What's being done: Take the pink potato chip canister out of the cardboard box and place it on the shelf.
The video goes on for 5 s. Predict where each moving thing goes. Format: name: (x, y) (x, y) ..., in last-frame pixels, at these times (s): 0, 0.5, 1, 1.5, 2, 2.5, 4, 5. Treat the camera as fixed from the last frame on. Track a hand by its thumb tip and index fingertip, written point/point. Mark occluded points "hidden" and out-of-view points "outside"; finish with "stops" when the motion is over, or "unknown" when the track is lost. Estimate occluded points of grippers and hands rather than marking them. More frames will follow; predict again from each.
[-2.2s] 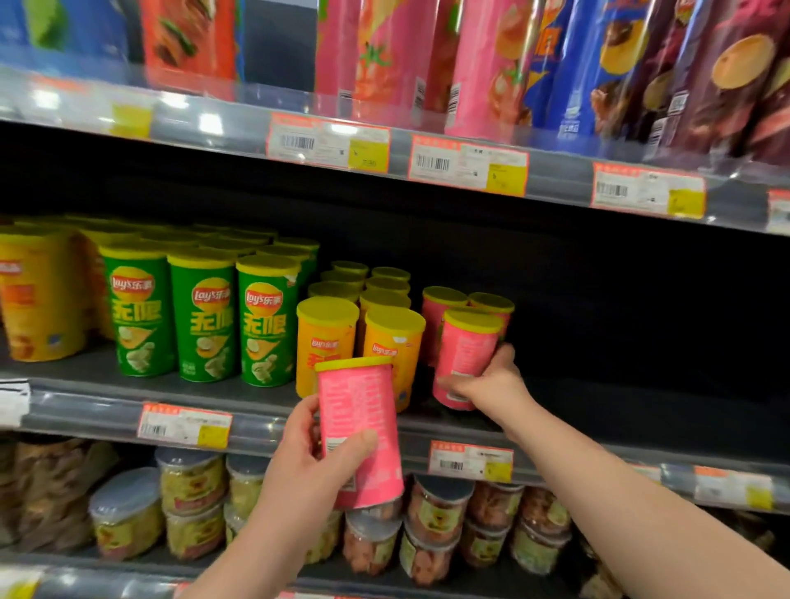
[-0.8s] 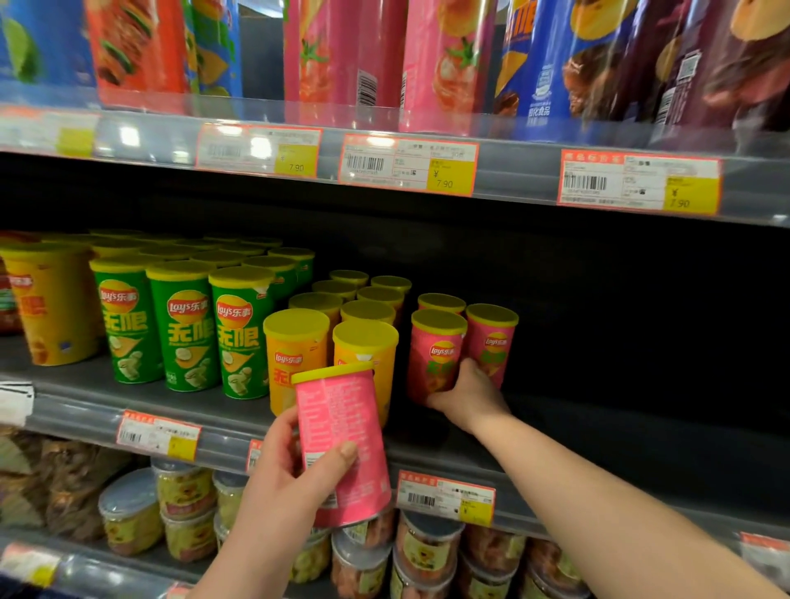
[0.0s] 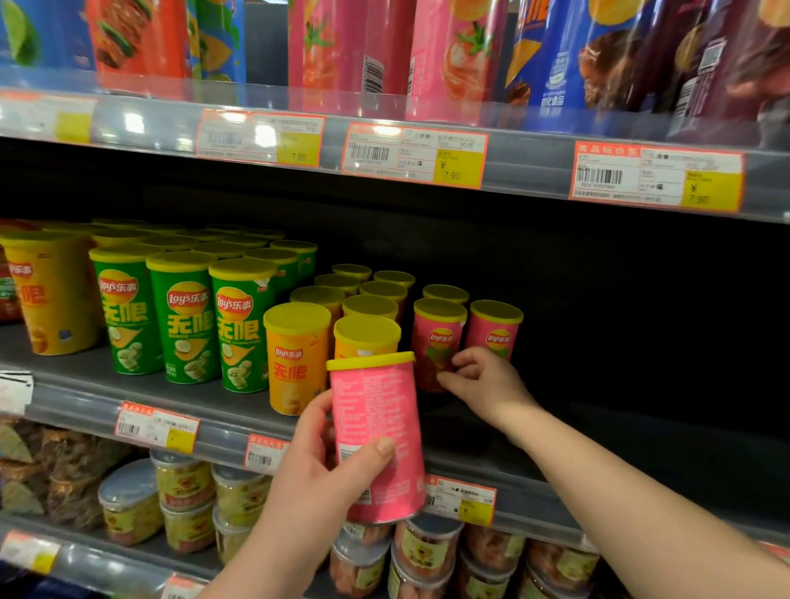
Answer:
pink chip canister with yellow lid: (377, 437) (497, 386) (491, 372) (488, 360) (488, 352) (488, 355) (483, 343) (490, 344)
left hand: (399, 455)/(366, 389) (506, 426)/(463, 351) (475, 510)/(455, 463) (473, 512)/(455, 465) (476, 522)/(461, 470) (474, 519)/(457, 467) (474, 510)/(460, 462) outside/(408, 592)
right hand: (436, 370)/(446, 359) (487, 432)/(493, 361) (480, 408)/(505, 361) (468, 391)/(495, 352) (476, 348)/(529, 303) (438, 339)/(440, 291) (480, 380)/(481, 328) outside/(440, 583)

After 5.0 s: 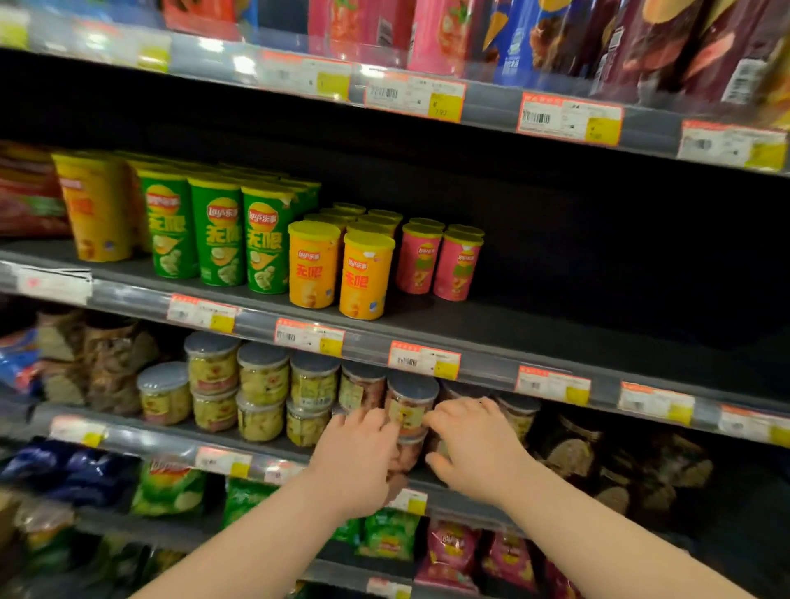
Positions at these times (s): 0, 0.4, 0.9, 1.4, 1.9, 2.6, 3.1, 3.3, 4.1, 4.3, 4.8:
left hand: (405, 467)/(397, 421) outside/(374, 552) outside outside outside outside outside outside outside outside outside
right hand: (424, 448)/(419, 414) (416, 591)/(401, 537) outside outside outside outside outside outside outside outside outside

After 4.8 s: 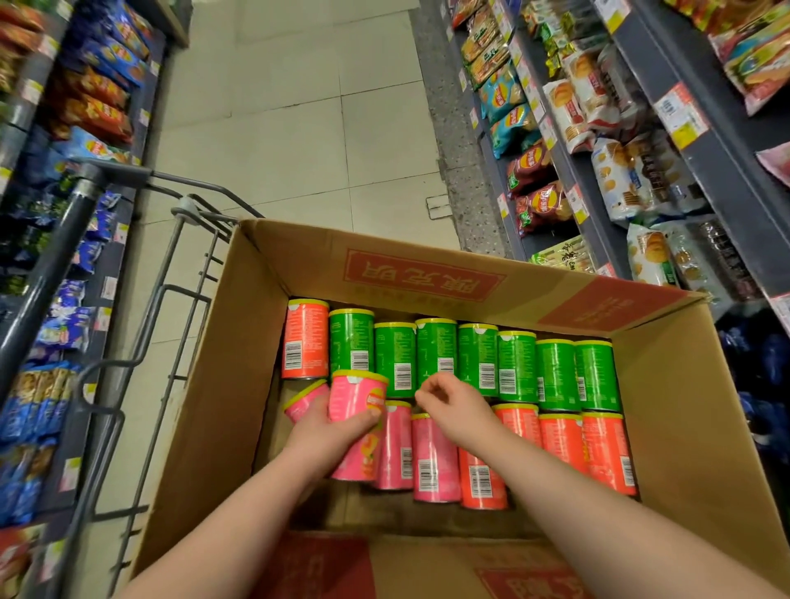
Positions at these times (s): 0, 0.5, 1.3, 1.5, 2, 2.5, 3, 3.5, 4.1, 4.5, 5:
pink chip canister with yellow lid: (355, 425) (318, 430) (318, 433) (329, 432) (360, 466) outside outside hidden hidden hidden hidden
pink chip canister with yellow lid: (395, 446) (386, 447) (385, 457) (404, 443) (459, 492) outside hidden hidden hidden hidden hidden
left hand: (392, 412)/(361, 393) (347, 412)/(323, 402) (342, 418)/(322, 406) (349, 419)/(331, 406) (383, 490)/(376, 433) outside/(464, 572) outside unknown
right hand: (413, 391)/(413, 389) (379, 451)/(402, 399) (362, 461)/(392, 392) (383, 442)/(428, 378) (435, 473)/(499, 407) outside unknown

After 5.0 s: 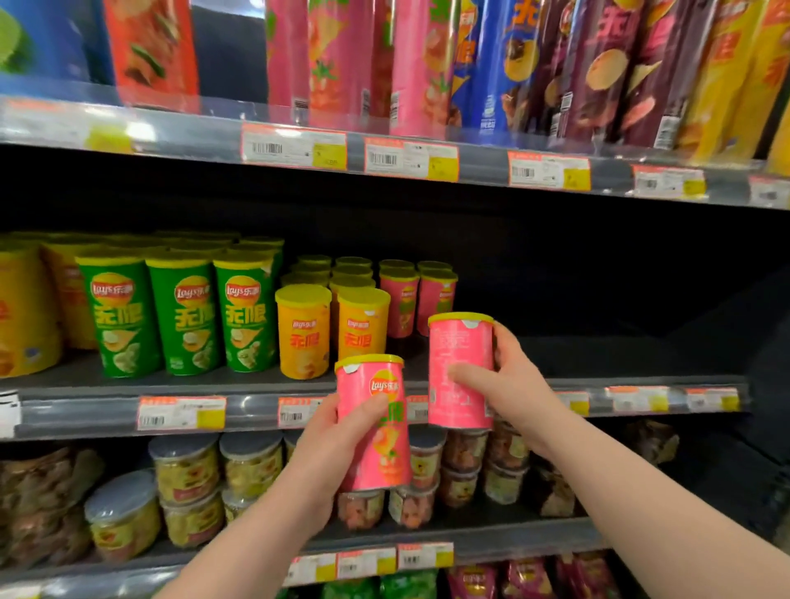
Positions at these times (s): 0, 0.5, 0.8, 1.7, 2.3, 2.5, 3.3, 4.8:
pink chip canister with yellow lid: (373, 422) (361, 377) (386, 365) (411, 351) (410, 353) (409, 355) (469, 326) (454, 306)
pink chip canister with yellow lid: (460, 371) (428, 325) (415, 324) (407, 323) (404, 317) (401, 316) (412, 304) (412, 304)
left hand: (387, 397)/(385, 392) (357, 367)/(341, 361) (371, 361)/(351, 354) (388, 351)/(367, 347) (401, 353)/(371, 350) (404, 350)/(370, 352) (462, 323)/(433, 315) (460, 362)/(444, 340)
right hand: (447, 365)/(478, 314) (411, 329)/(445, 284) (403, 332)/(431, 295) (402, 349)/(418, 314) (399, 346)/(413, 318) (399, 343)/(409, 314) (445, 317)/(431, 319) (434, 334)/(443, 304)

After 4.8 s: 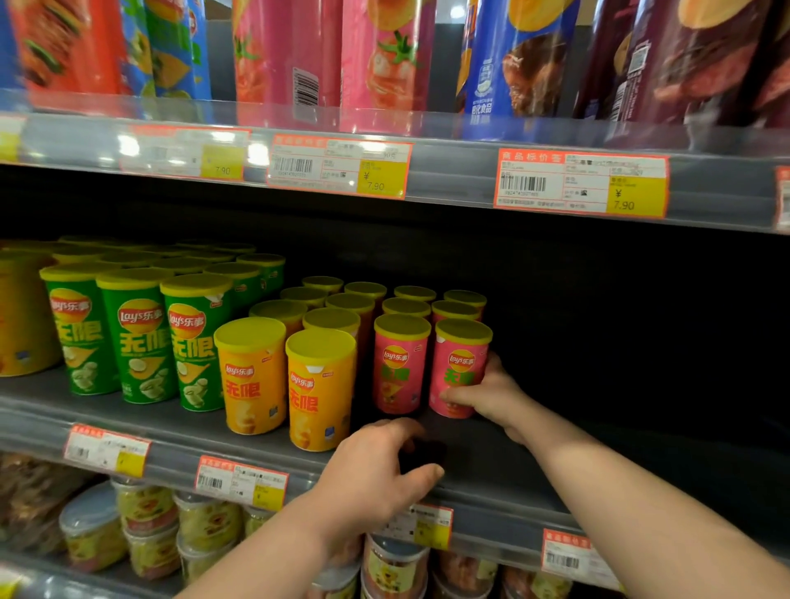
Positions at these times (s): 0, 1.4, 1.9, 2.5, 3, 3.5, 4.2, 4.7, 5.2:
left hand: (443, 455)/(434, 415) outside unknown
right hand: (438, 398)/(466, 356) outside unknown

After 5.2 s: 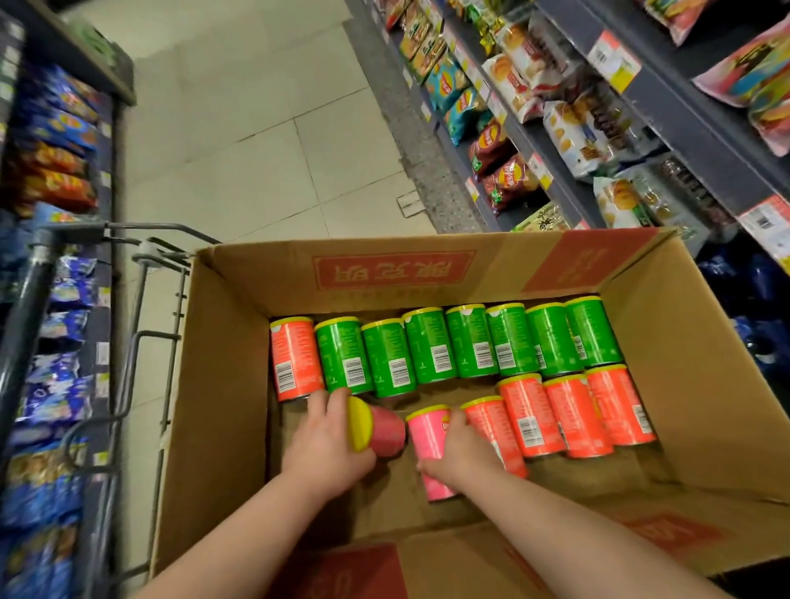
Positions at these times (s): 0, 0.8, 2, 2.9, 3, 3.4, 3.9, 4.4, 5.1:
pink chip canister with yellow lid: (434, 452) (530, 426) hidden hidden hidden hidden hidden hidden hidden
pink chip canister with yellow lid: (374, 429) (459, 415) hidden hidden hidden hidden hidden hidden hidden
left hand: (374, 448)/(349, 384) (471, 405)/(438, 353) unknown
right hand: (416, 460)/(454, 405) (512, 430)/(557, 379) unknown

